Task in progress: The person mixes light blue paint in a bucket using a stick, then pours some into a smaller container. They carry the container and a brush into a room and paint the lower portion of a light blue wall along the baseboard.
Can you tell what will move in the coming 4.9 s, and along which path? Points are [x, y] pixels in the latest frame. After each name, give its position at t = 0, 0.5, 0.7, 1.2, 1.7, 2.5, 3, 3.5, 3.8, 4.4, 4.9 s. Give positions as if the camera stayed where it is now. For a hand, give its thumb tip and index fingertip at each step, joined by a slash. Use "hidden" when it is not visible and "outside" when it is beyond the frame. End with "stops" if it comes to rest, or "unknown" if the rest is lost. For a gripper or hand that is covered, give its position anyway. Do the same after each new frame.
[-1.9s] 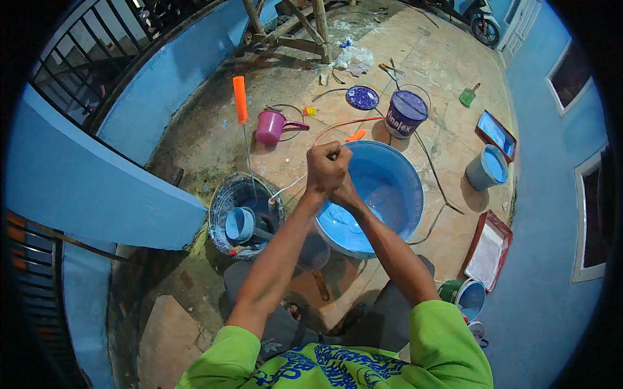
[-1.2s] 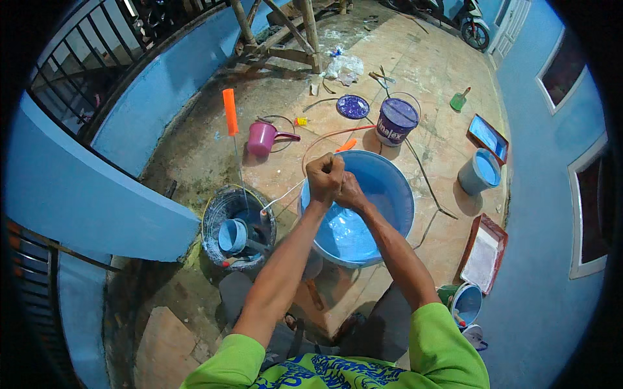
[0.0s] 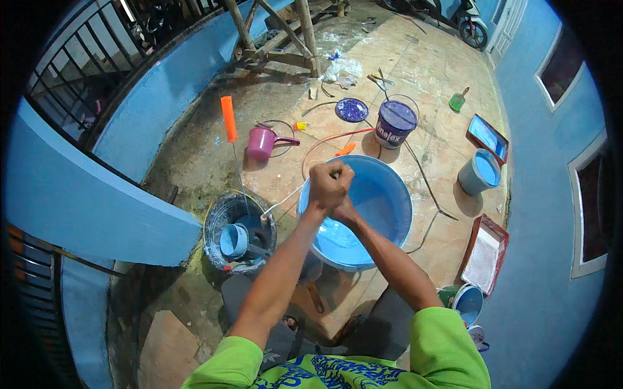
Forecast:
left hand: [348, 166]/[341, 180] [343, 162]/[340, 180] [350, 162]/[340, 177] [356, 171]/[350, 185] [345, 173]/[341, 189] [341, 164]/[337, 180] [345, 161]/[338, 174] [352, 162]/[346, 177] [341, 162]/[333, 175] [335, 163]/[332, 181] [345, 168]/[342, 183]
right hand: [313, 196]/[316, 180] [328, 194]/[330, 179] [314, 188]/[320, 173] [338, 199]/[336, 186] [332, 210]/[329, 196] [317, 200]/[316, 185] [315, 195]/[315, 180] [325, 192]/[326, 175] [311, 204]/[308, 187] [322, 195]/[320, 183] [326, 209]/[324, 195]

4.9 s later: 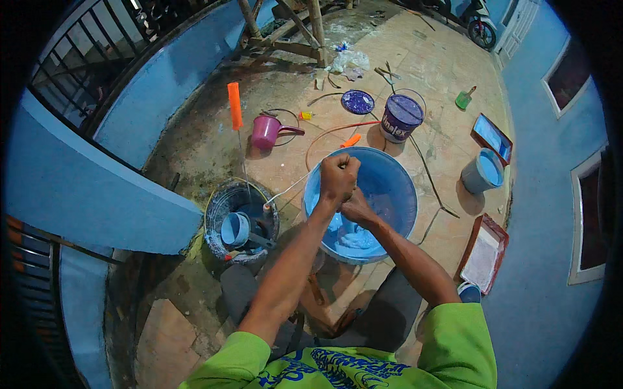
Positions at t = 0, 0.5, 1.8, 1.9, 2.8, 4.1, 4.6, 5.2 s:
wooden stirring stick: [344, 166] [332, 168] [331, 170] [332, 171] [328, 170] [332, 166] [338, 163] [340, 163]
left hand: [355, 160]/[351, 175] [346, 157]/[339, 174] [347, 159]/[340, 176] [346, 160]/[339, 177] [340, 160]/[337, 177] [344, 158]/[340, 173] [352, 154]/[347, 171] [351, 153]/[345, 169]
right hand: [332, 201]/[330, 187] [332, 187]/[330, 178] [329, 185]/[327, 175] [332, 186]/[330, 177] [329, 199]/[328, 187] [328, 198]/[328, 189] [329, 188]/[332, 175] [329, 181]/[330, 166]

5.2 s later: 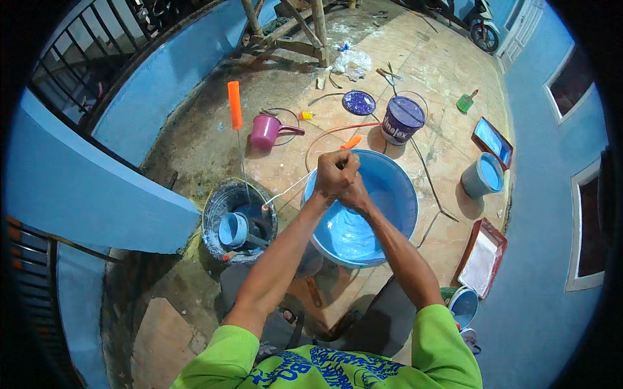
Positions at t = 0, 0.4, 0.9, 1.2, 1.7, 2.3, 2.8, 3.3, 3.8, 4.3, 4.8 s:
wooden stirring stick: [342, 165] [348, 158] [351, 156] [349, 161] [350, 162] [342, 165] [339, 163] [350, 162] stops
left hand: [353, 156]/[346, 172] [359, 152]/[350, 166] [363, 151]/[354, 164] [360, 153]/[357, 168] [363, 157]/[358, 174] [355, 159]/[351, 173] [356, 158]/[350, 173] [367, 161]/[361, 174] stops
right hand: [330, 183]/[331, 167] [323, 183]/[325, 169] [328, 182]/[330, 166] [337, 186]/[339, 173] [341, 192]/[342, 188] [336, 196]/[337, 188] [335, 191]/[338, 184] [341, 188]/[345, 179] [344, 188]/[348, 180] [347, 188]/[347, 178] [340, 185]/[343, 176]

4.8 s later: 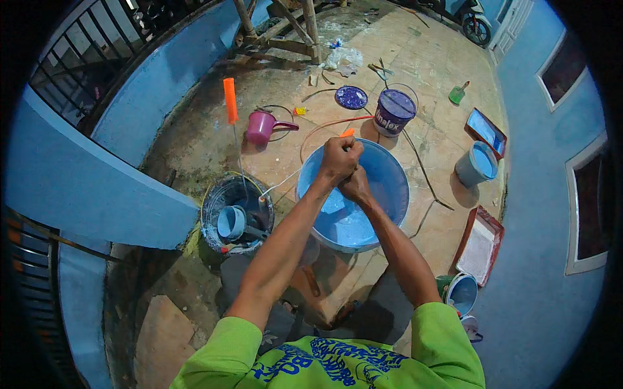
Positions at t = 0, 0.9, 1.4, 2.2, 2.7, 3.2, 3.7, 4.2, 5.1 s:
wooden stirring stick: [347, 148] [342, 150] [337, 150] [332, 153] [332, 152] [339, 156] [353, 155] [350, 142] [355, 150]
left hand: [360, 146]/[354, 158] [355, 146]/[349, 160] [353, 145]/[346, 159] [350, 148]/[344, 162] [347, 149]/[342, 163] [357, 150]/[351, 165] [369, 151]/[362, 164] [364, 140]/[352, 149] [368, 147]/[357, 157]
right hand: [334, 174]/[337, 165] [329, 183]/[331, 176] [329, 182]/[331, 179] [331, 177]/[333, 171] [325, 185]/[329, 176] [333, 182]/[337, 172] [344, 180]/[351, 169] [334, 157]/[338, 154] [333, 164]/[338, 157]

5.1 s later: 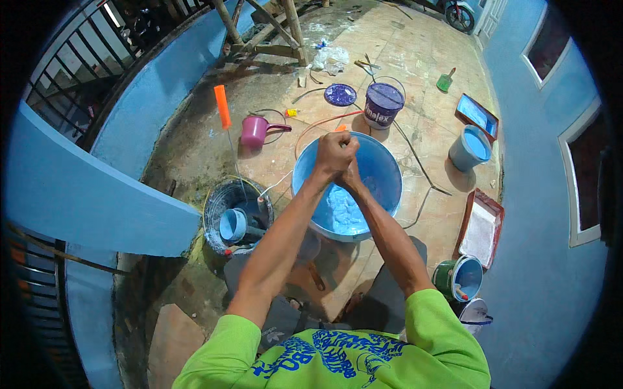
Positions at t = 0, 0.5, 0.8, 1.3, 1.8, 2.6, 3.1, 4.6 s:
wooden stirring stick: [344, 144] [336, 150] [340, 149] [332, 156] [345, 152] [348, 155] [361, 157] [365, 152]
left hand: [354, 139]/[345, 150] [350, 144]/[345, 157] [353, 143]/[342, 154] [346, 154]/[338, 162] [361, 152]/[352, 146] [315, 270]/[311, 270] [313, 267]/[314, 268] [314, 290]/[310, 288]
right hand: [324, 160]/[329, 153] [333, 178]/[335, 172] [319, 171]/[320, 160] [325, 170]/[327, 158] [325, 174]/[326, 156] [346, 122]/[357, 118] [357, 128]/[376, 121] [239, 208]/[242, 204]

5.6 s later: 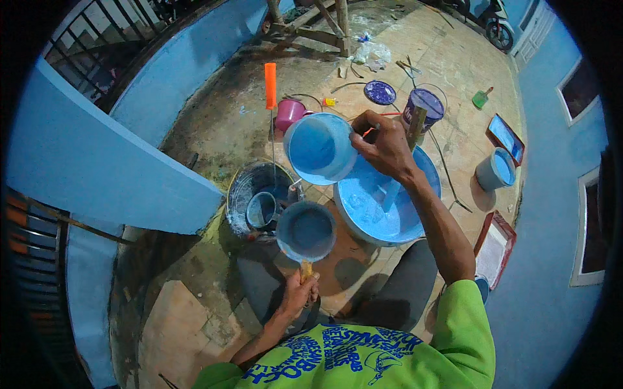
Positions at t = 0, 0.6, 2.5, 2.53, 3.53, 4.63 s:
round strainer with wooden handle: [306, 231] [304, 208] [364, 164] [363, 163] [363, 156] [374, 168]
light blue plastic dipper: [320, 148] [373, 153] hidden hidden [373, 194] [429, 177]
left hand: [316, 276]/[312, 274] [317, 257]/[313, 257] [352, 214]/[349, 209] [352, 213]/[348, 210] [352, 209]/[348, 205] [367, 212]/[363, 210]
right hand: [354, 138]/[356, 131] [403, 167]/[410, 161] [366, 190]/[363, 186] [365, 191]/[362, 187] [396, 188]/[397, 188] [459, 169]/[457, 173]

